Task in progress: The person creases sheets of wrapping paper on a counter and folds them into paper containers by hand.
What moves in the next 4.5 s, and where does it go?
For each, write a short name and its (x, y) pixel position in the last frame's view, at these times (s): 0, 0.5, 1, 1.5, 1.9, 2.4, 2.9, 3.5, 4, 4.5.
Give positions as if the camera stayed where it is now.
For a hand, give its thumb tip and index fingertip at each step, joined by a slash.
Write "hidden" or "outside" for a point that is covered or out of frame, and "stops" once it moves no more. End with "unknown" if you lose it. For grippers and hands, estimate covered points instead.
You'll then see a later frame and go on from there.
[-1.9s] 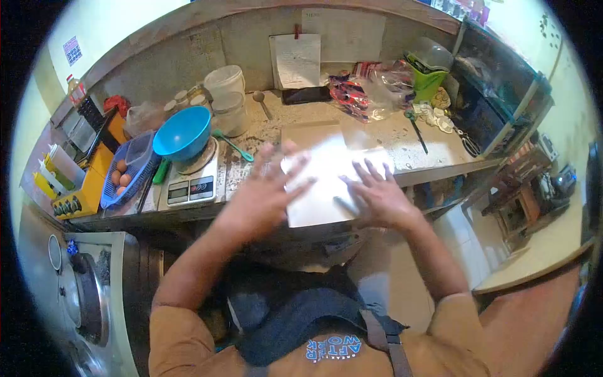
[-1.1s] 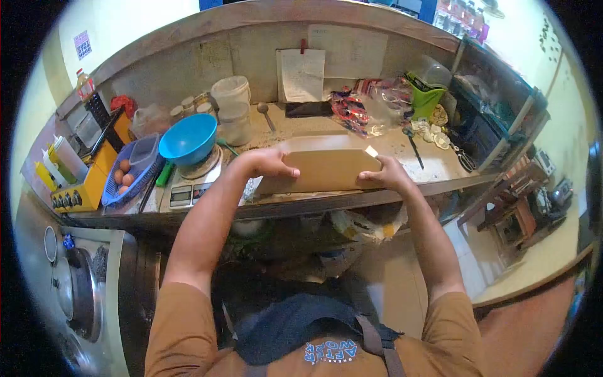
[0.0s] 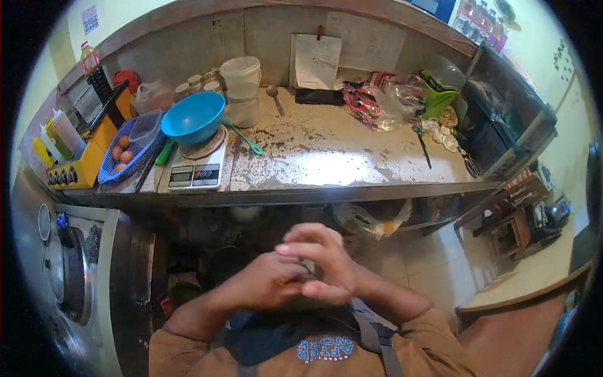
brown and white wrapping paper sheet: (320, 259) (267, 277) (248, 271) (264, 263) (269, 266) (253, 305) (238, 295) (248, 281) (247, 282) (239, 280)
left hand: (305, 289)/(306, 279) (271, 265)/(270, 246) (252, 268)/(254, 257) (245, 302)/(252, 287) (255, 282)/(256, 275) (260, 300)/(265, 286) (237, 284)/(237, 277) (237, 284)/(233, 281) (232, 282)/(246, 287) (245, 289)/(251, 280)
right hand: (304, 296)/(282, 245) (249, 228)/(237, 213) (256, 264)/(249, 247) (287, 242)/(294, 202) (291, 251)/(291, 211) (235, 277)/(217, 251) (236, 276)/(227, 266) (254, 276)/(248, 270) (252, 283)/(249, 281) (249, 277)/(238, 251)

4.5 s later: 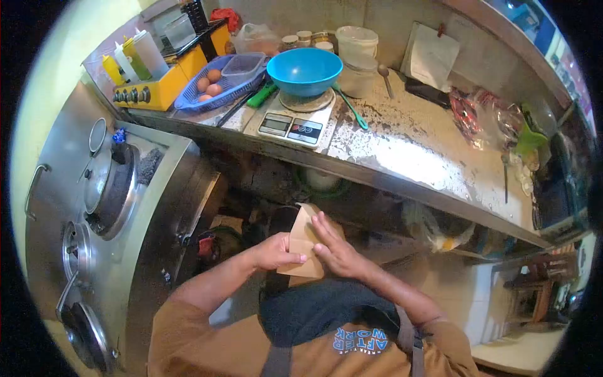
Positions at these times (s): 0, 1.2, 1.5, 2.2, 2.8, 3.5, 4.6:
brown and white wrapping paper sheet: (303, 247) (318, 258) (316, 251) (345, 240) (335, 256) (346, 253) (295, 230)
left hand: (305, 258)/(314, 250) (324, 249)/(330, 248) (323, 245)/(327, 245) (338, 264)/(334, 256) (347, 250)/(344, 226) (304, 288)/(313, 252) (282, 258)/(275, 235)
right hand: (316, 248)/(313, 218) (326, 257)/(333, 228) (323, 259)/(327, 221) (349, 247)/(359, 221) (359, 259)/(363, 221) (384, 233)/(385, 232) (323, 242)/(332, 237)

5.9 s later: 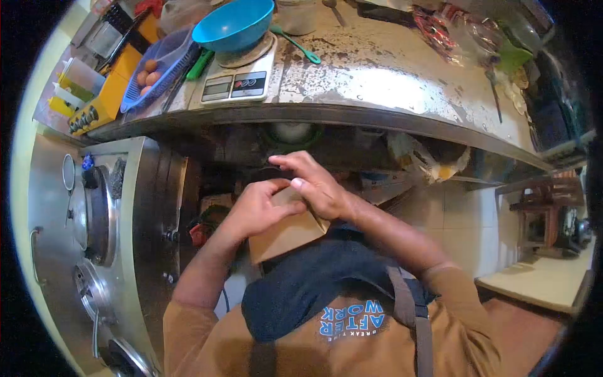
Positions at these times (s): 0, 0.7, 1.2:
brown and white wrapping paper sheet: (287, 229) (271, 226) (279, 217)
left hand: (304, 205)/(297, 192) (278, 202)/(281, 191) (266, 194)/(264, 189)
right hand: (295, 184)/(276, 159) (285, 200)/(281, 179) (289, 199)/(282, 180)

